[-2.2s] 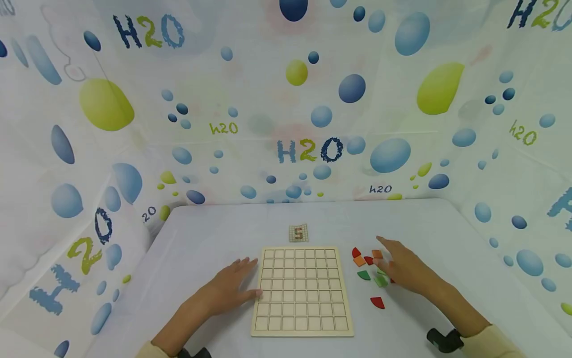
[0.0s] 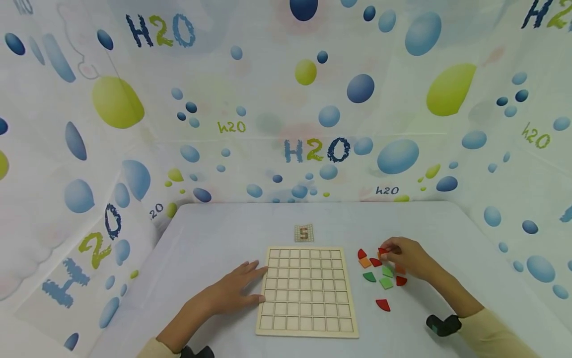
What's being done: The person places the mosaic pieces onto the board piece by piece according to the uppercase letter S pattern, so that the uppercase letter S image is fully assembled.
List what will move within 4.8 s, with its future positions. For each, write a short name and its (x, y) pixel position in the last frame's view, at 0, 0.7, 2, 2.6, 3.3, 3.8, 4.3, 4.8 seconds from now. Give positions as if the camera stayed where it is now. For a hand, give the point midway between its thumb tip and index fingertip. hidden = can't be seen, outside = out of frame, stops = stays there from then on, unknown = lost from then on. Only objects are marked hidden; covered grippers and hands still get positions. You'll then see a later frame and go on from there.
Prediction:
red quarter-circle mosaic piece: (382, 251) (334, 257) (314, 263) stops
orange square mosaic piece: (383, 256) (383, 256) (383, 256) (383, 256) (383, 255) (382, 255) (382, 253) (364, 247)
right hand: (374, 255) (325, 260) (307, 267) (353, 246) (373, 258) (373, 257) (373, 254) (354, 248)

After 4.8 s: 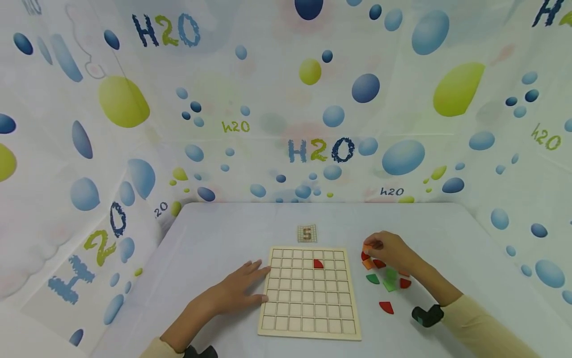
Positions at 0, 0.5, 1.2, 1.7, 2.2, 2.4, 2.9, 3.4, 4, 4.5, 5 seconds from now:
orange square mosaic piece: (367, 249) (334, 253) (309, 260) stops
right hand: (358, 249) (325, 253) (299, 261) (298, 264) (299, 267) (300, 267) (338, 246) (360, 254) (357, 255) stops

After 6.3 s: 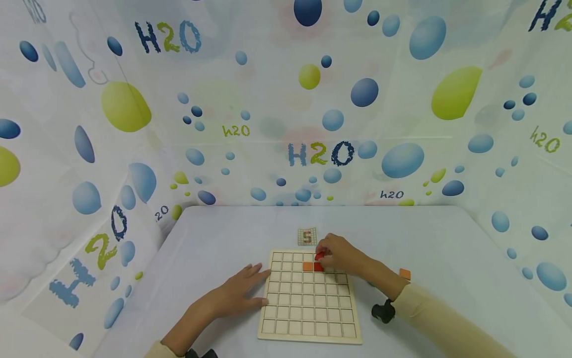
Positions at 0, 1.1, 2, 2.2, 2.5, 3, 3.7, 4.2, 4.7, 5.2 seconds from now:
red quarter-circle mosaic piece: (320, 256) (298, 265) stops
orange square mosaic piece: (368, 269) (368, 269) (368, 269) (368, 269) (368, 269) (368, 269) (365, 269) (361, 265) (360, 264) (344, 260)
right hand: (311, 259) (289, 268) (290, 270) (294, 269) (314, 259) (357, 258) (356, 270) (352, 267) (350, 263) (335, 260)

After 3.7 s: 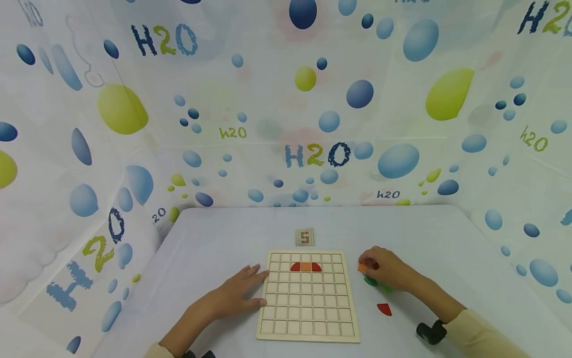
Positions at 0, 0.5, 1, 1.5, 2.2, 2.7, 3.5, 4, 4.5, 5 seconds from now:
orange square mosaic piece: (362, 267) (358, 264) (357, 263) (341, 259) (308, 265) (297, 275) stops
right hand: (353, 269) (349, 266) (347, 262) (332, 259) (300, 267) (288, 277) (286, 281) (292, 277) (333, 264) (367, 263)

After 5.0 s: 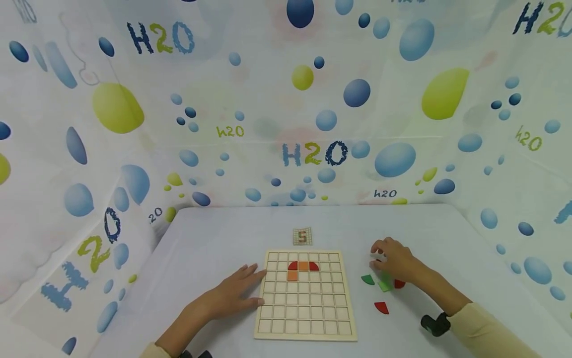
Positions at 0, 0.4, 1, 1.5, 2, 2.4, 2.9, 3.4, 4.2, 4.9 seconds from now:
red quarter-circle mosaic piece: hidden hidden hidden (373, 262) (373, 261) (370, 262) (338, 264) (301, 280) (292, 285) (291, 284)
right hand: (364, 261) (369, 265) (362, 262) (362, 265) (364, 267) (360, 266) (328, 269) (292, 284) (284, 294) (284, 291)

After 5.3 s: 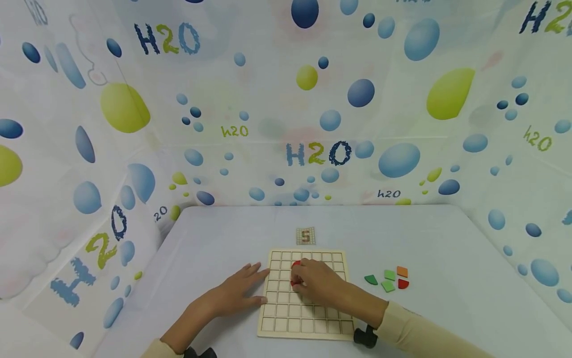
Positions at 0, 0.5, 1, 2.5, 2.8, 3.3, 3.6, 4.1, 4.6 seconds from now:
orange square mosaic piece: (402, 271) (402, 271) hidden (401, 272) (397, 269) (358, 266) (335, 273) (308, 285) (306, 285)
right hand: (287, 287) (302, 277) (367, 255) (391, 273) (385, 271) (349, 267) (324, 273) (299, 286) (297, 291)

